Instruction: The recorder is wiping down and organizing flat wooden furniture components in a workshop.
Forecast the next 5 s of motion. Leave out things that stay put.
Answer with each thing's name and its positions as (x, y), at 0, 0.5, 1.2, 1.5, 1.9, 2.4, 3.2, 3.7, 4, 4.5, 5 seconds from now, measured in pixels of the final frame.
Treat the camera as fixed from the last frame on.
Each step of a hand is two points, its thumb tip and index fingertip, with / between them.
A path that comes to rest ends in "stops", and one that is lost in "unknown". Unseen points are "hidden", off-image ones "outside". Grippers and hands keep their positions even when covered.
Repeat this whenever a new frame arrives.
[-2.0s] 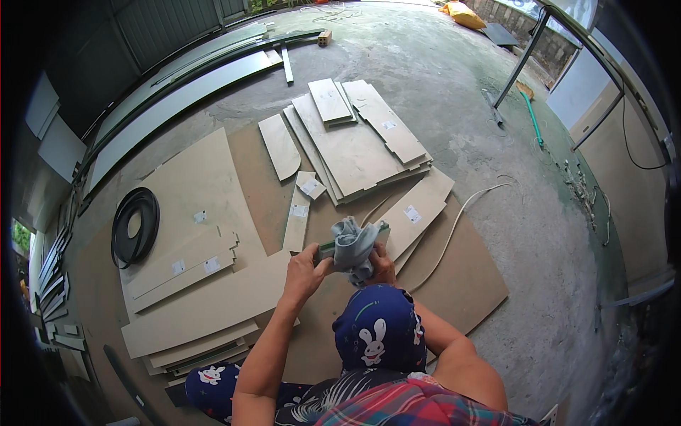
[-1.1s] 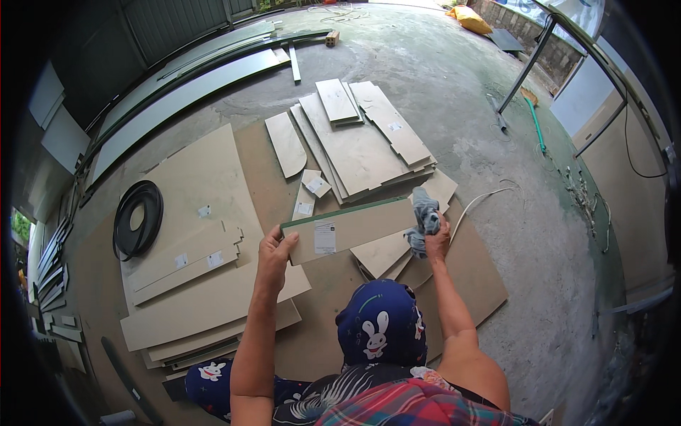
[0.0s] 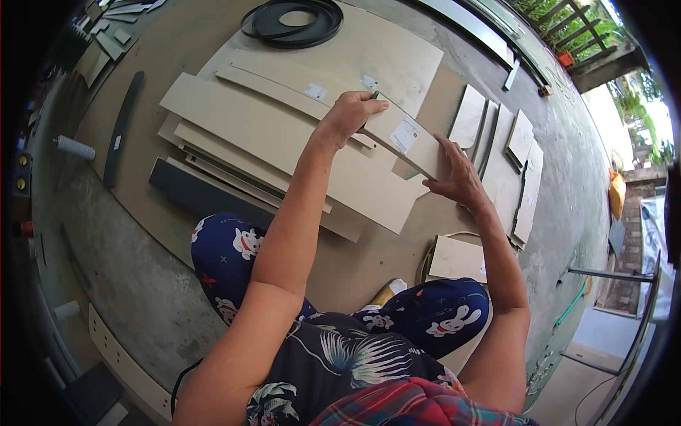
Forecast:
blue-grey wiping cloth: (471, 320) (471, 320) (471, 320) (471, 320) (471, 320) (471, 320) (471, 320) (471, 320) (471, 320) (462, 315) (504, 275)
narrow green-edged beige panel: (404, 136) (325, 90) (293, 137) (299, 144) stops
small beige wooden block: (466, 170) (466, 170) (466, 170) (466, 170) (466, 170) (466, 170) (468, 170) (448, 198) (443, 230) (454, 233) (458, 229)
left hand: (387, 103)/(389, 108) (224, 74)/(218, 72) (207, 84)/(200, 82) (220, 79)/(213, 74) (279, 64)/(279, 53) (299, 80)/(297, 67) (322, 103)/(321, 90) (413, 183)/(408, 176) (441, 235)/(432, 230) (449, 232)/(444, 231) (452, 217)/(448, 223)
right hand: (430, 184)/(439, 135) (341, 121)/(356, 93) (300, 159)/(310, 128) (332, 152)/(339, 122) (458, 224)/(466, 212) (414, 185)/(410, 170) (451, 179)/(468, 170) (444, 206)/(441, 200) (427, 246)/(440, 227) (464, 319)/(480, 334) (491, 284)/(508, 285)

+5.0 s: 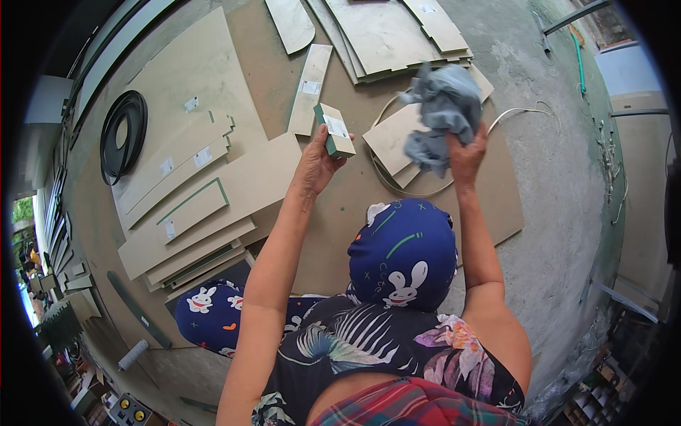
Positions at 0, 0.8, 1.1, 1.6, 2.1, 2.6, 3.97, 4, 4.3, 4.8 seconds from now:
blue-grey wiping cloth: (444, 112) (371, 85) (337, 141) (359, 118) (454, 89) (447, 92) (457, 102) (460, 102) (464, 103) (457, 105)
small beige wooden block: (335, 130) (316, 126) (315, 129) (328, 136) (194, 151) (182, 168) (193, 145) (194, 145) (199, 142) (252, 145)
left hand: (322, 125)/(339, 125) (298, 120)/(329, 116) (323, 124)/(319, 116) (333, 151)/(317, 119) (204, 161)/(192, 150) (167, 165)/(183, 164) (190, 155)/(179, 154) (191, 155)/(178, 152) (197, 147)/(193, 132) (256, 158)/(249, 133)
right hand: (447, 130)/(468, 113) (385, 81)/(389, 56) (358, 130)/(350, 100) (381, 99)/(378, 81) (491, 90)/(495, 79) (486, 93)/(490, 81) (499, 102)/(505, 93) (502, 103)/(509, 94) (506, 105)/(513, 96) (497, 107)/(503, 98)

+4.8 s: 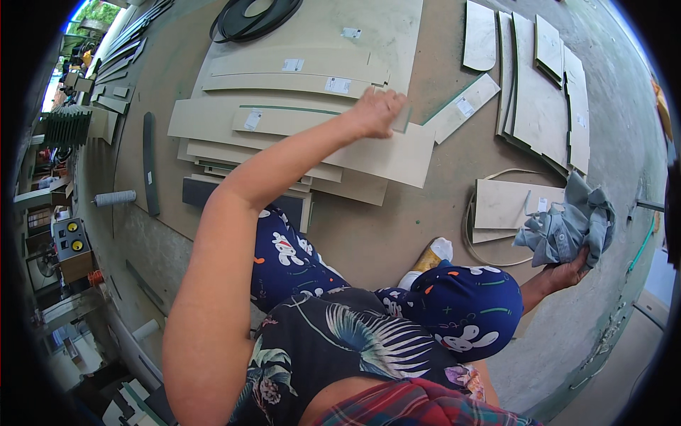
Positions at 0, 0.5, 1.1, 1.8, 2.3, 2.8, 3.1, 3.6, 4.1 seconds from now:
blue-grey wiping cloth: (569, 224) (572, 231) (573, 229) (572, 227) (574, 223) (571, 199) (476, 119) (453, 117) (454, 115)
small beige wooden block: (399, 117) (367, 138) (360, 133) stops
narrow green-edged beige panel: (462, 109) (462, 109) (462, 109) (467, 106) (485, 96) (492, 131) (462, 139) (490, 136) (473, 133)
left hand: (384, 127)/(394, 102) (355, 139)/(370, 124) (441, 140)/(438, 107) (435, 144)/(428, 108) (467, 116)/(450, 77) (477, 135)/(480, 92) (467, 148)/(474, 98) (447, 144)/(445, 91) (435, 127)/(437, 121)
right hand: (588, 246)/(594, 242) (590, 254)/(595, 251) (588, 252)/(590, 248) (585, 248)/(586, 243) (589, 246)/(592, 241) (580, 218)/(588, 212) (492, 137)/(501, 113) (462, 142)/(470, 116) (454, 146)/(463, 121)

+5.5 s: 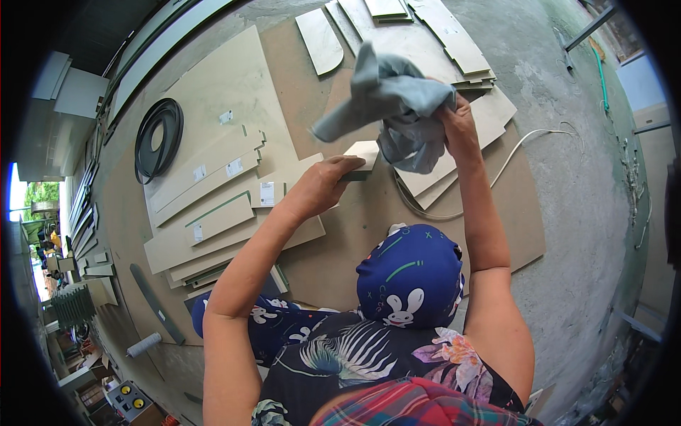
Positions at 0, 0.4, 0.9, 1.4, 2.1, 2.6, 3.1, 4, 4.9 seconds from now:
blue-grey wiping cloth: (396, 104) (350, 156) (417, 132) (430, 105) (394, 143) (398, 152) (392, 152) (550, 174) (492, 191)
narrow green-edged beige panel: (360, 159) (362, 192) (200, 163) (155, 278) (162, 268) (175, 250) (182, 249) (174, 250) (174, 250)
left hand: (347, 180)/(361, 162) (340, 195)/(357, 184) (179, 197)/(175, 186) (137, 296)/(140, 294) (148, 278)/(151, 279) (161, 261)/(163, 264) (172, 261)/(174, 266) (143, 234)/(134, 243) (390, 174)/(386, 170)
right hand: (428, 101)/(420, 83) (377, 157)/(362, 142) (447, 123)/(445, 112) (438, 110)/(438, 100) (408, 118)/(409, 104) (418, 137)/(421, 124) (417, 145)/(419, 136) (565, 192)/(577, 197) (423, 193)/(425, 192)

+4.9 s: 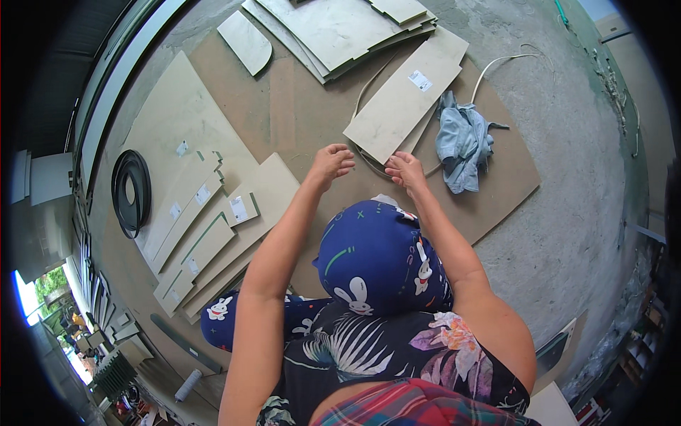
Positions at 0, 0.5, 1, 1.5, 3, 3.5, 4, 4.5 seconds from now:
blue-grey wiping cloth: (464, 142) (464, 142) (457, 142) (505, 92) (390, 78) (359, 105) (454, 85) (425, 93)
wide beige labelled panel: (402, 102) (402, 102) (401, 96) (400, 95) (403, 93) (386, 106) (358, 123) (344, 124)
left hand: (349, 150)/(346, 147) (355, 144)/(351, 144) (355, 137)/(354, 135) (365, 136)/(356, 121) (372, 133)/(357, 115) (346, 142)/(342, 131) (322, 151)/(319, 144) (321, 139)/(320, 132)
right hand: (391, 158)/(395, 156) (440, 162)/(458, 141) (451, 152)/(470, 131) (528, 86)/(551, 72) (393, 100)/(391, 79) (372, 135)/(364, 112) (452, 85)/(455, 71) (431, 106)/(432, 91)

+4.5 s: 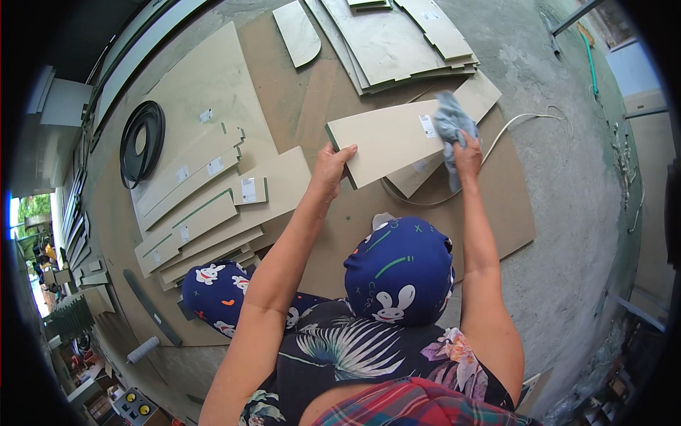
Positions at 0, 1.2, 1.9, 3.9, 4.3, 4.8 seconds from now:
blue-grey wiping cloth: (454, 130) (414, 101) (380, 116) hidden hidden hidden
wide beige labelled panel: (388, 141) (337, 154) (332, 167) (195, 207) (216, 185) (127, 278)
left hand: (355, 147)/(354, 140) (312, 189)/(330, 180) (319, 197)/(275, 149) (146, 343)/(136, 343) (152, 348)/(139, 342) (134, 324)/(129, 308)
right hand: (457, 144)/(462, 130) (431, 111)/(434, 87) (390, 125)/(386, 112) (228, 103)/(219, 82) (180, 155)/(199, 152) (135, 201)/(147, 188)

